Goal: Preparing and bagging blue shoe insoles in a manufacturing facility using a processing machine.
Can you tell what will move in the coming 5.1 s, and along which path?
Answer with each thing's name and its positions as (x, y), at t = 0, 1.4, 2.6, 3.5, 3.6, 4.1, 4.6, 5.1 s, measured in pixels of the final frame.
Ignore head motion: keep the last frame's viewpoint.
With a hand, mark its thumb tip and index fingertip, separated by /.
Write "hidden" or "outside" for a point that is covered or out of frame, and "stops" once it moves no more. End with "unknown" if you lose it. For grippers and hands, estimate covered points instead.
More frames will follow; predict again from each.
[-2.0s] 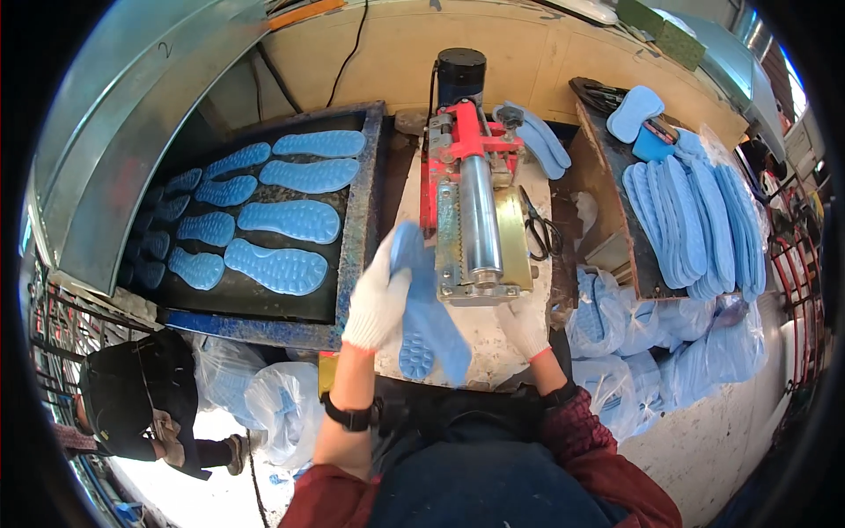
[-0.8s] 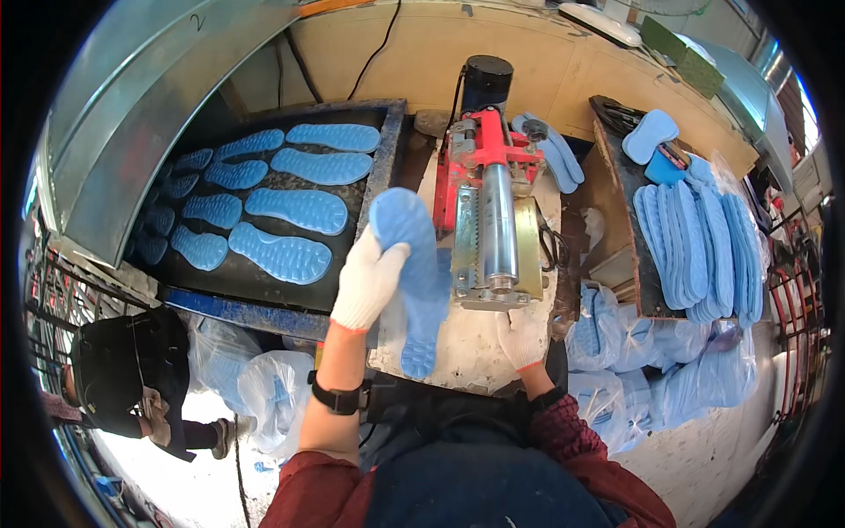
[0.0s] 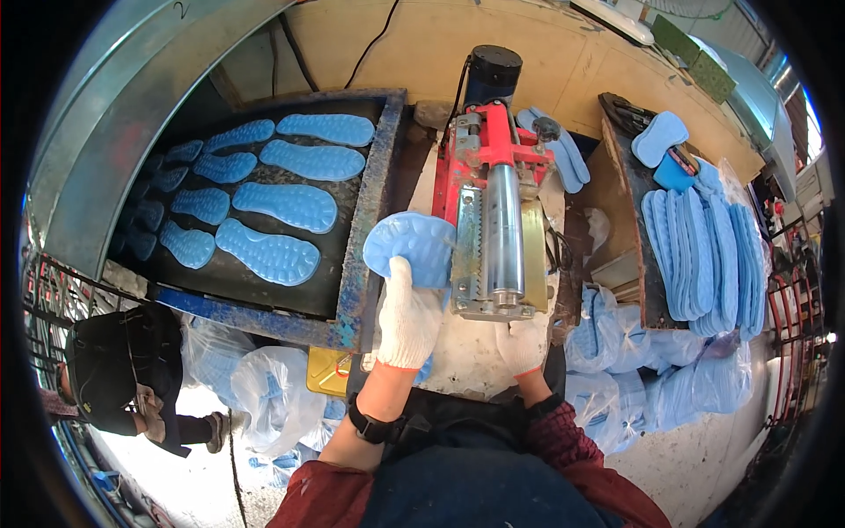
blue insole: (413, 248) (402, 271) (557, 235) (423, 289) (417, 297) (346, 241) (335, 237) (302, 244)
blue insole: (430, 337) (430, 337) (430, 337) (430, 337) (430, 337) (412, 334) (512, 361) (533, 252)
left hand: (400, 256)/(422, 234) (357, 252)/(379, 239) (375, 310)/(389, 259) (409, 271)/(432, 253) (403, 275)/(428, 260) (327, 199)/(357, 210) (320, 219)/(304, 210) (501, 231)/(485, 161)
right hand: (499, 320)/(509, 324) (503, 315)/(507, 319) (593, 262)/(588, 234) (443, 314)/(453, 295) (439, 313)/(449, 294) (452, 307)/(467, 289) (539, 314)/(534, 296) (574, 269)/(572, 236)

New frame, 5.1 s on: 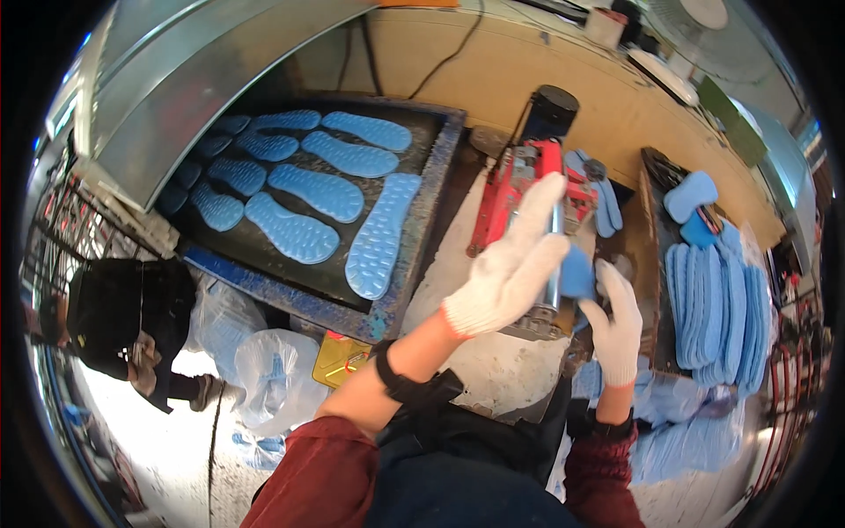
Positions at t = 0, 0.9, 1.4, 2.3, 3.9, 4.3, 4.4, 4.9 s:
blue insole: (576, 273) (450, 300) (451, 137) (423, 151) stops
translucent white plastic bag: (279, 378) (279, 378) (279, 378) hidden (297, 386) (292, 377) (288, 375) (243, 359)
left hand: (548, 253)/(542, 190) (438, 285)/(465, 281) (429, 103)/(457, 111) (289, 180)/(310, 184) (305, 370)/(303, 368) (315, 379)/(306, 367) (311, 389)/(300, 377) (249, 378)/(254, 373)
right hand: (598, 303)/(602, 272) (512, 336)/(518, 325) (514, 345)/(520, 334) (513, 339)/(519, 332) (387, 295)/(393, 278) (390, 297)/(396, 279) (386, 299)/(392, 281) (362, 299)/(356, 287)

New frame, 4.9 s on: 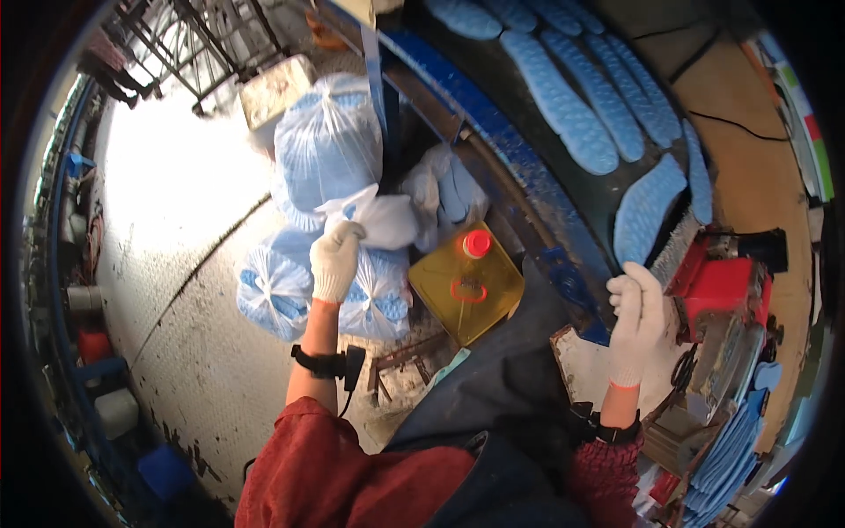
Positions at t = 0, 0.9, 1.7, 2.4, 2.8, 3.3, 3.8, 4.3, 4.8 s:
blue insole: (697, 172) (697, 172) (697, 172) (703, 161) (744, 201) (754, 297) stops
translucent white plastic bag: (374, 220) hidden (554, 521) (618, 469) (607, 472) (612, 506) (591, 474) (597, 483) (597, 483)
stack of blue insoles: hidden hidden (568, 508) (609, 471) (599, 471) (584, 494) (568, 466) (577, 472) (566, 480)
stack of blue insoles: hidden hidden hidden hidden hidden (594, 510) (578, 521) stops
left hand: (344, 239)/(354, 236) outside (624, 492)/(629, 467) (693, 224)/(694, 204) (724, 246)/(717, 229) (518, 490)/(530, 482) (574, 444)/(560, 413) (587, 481)/(586, 419) (576, 484)/(587, 424)

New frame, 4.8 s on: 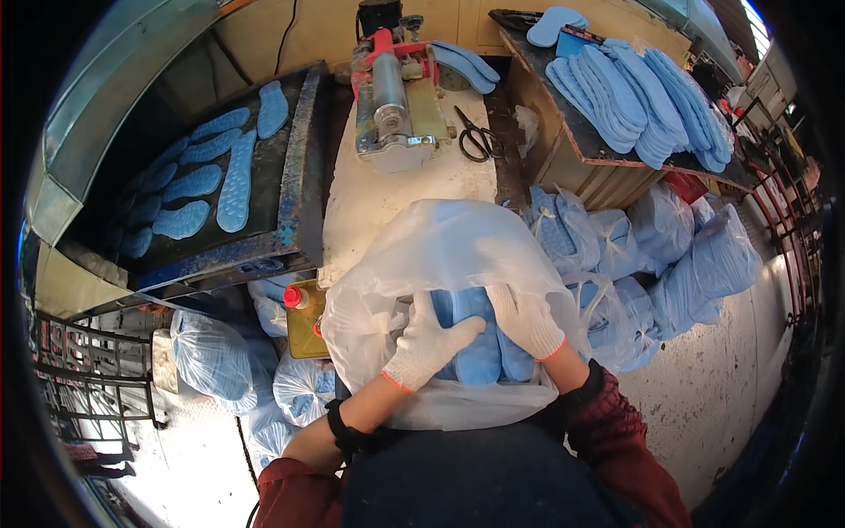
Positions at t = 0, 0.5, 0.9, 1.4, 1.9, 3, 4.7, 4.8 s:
translucent white plastic bag: (449, 310) (449, 310) (449, 310) (449, 310) (449, 310) (429, 308) (365, 302) (358, 298)
stack of blue insoles: (466, 333) (448, 326) (446, 329) (453, 332) (441, 326) (407, 332) (417, 357) (424, 357)
left hand: (477, 323)/(429, 282) (442, 312)/(417, 277) (404, 283)/(408, 293) (411, 302)/(410, 287) (431, 299)/(429, 281) (372, 305)/(391, 294) (350, 376)/(394, 334) (367, 371)/(406, 333)
right hand: (488, 283)/(484, 259) (464, 278)/(466, 259) (463, 284)/(463, 261) (478, 282)/(475, 252) (478, 277)/(477, 246) (443, 306)/(433, 284) (413, 219)/(390, 222) (411, 231)/(388, 231)

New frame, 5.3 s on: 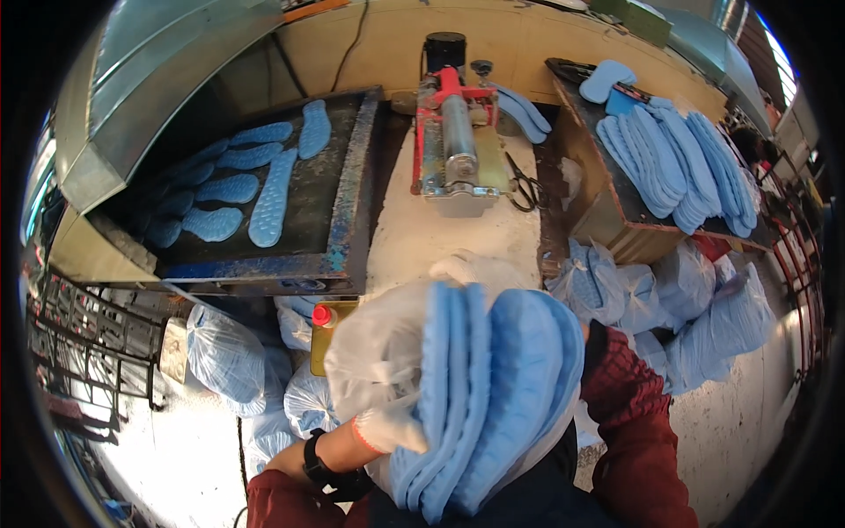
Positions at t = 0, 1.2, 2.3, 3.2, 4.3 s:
translucent white plastic bag: (383, 350) (458, 382) (458, 382) (477, 348) (432, 411)
stack of blue insoles: (478, 393) (589, 218) (521, 221) (512, 229) (512, 229)
stack of blue insoles: (532, 390) (532, 390) (532, 390) (522, 357) (455, 412)
left hand: (435, 428)/(469, 381) (593, 197)/(580, 190) (487, 263)/(484, 238) (495, 355)/(478, 329) (414, 399)/(423, 373)
right hand: (463, 295)/(457, 282) (631, 238)/(624, 207) (542, 248)/(560, 246) (574, 359)/(574, 350) (487, 424)/(450, 401)

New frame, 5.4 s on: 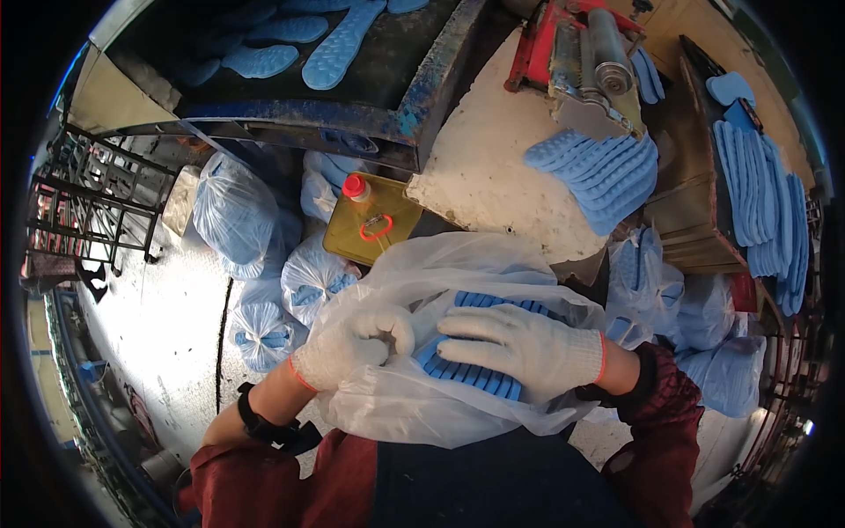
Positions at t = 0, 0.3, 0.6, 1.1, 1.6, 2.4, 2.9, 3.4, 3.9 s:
translucent white plastic bag: (442, 337) (435, 334) (433, 335) (415, 312) (425, 307) (394, 280) (412, 347) (504, 331) (603, 345)
stack of blue insoles: (482, 346) (470, 352) (449, 345) (428, 291) (465, 274) (482, 255) (362, 258) (277, 228) (331, 211)
left hand: (386, 357)/(400, 357) (382, 369)/(393, 358) (385, 415)/(393, 385) (361, 312)/(351, 286) (465, 358)/(408, 249) (469, 331)/(421, 170) (314, 289)/(247, 188) (162, 265)/(171, 210) (212, 177)/(246, 148)
right hand: (501, 389)/(442, 351) (494, 389)/(439, 347) (479, 369)/(439, 308) (470, 319)/(431, 250) (508, 296)/(530, 245) (534, 280)/(536, 272) (508, 299)/(509, 270) (631, 344)/(628, 341) (563, 340)/(567, 327)

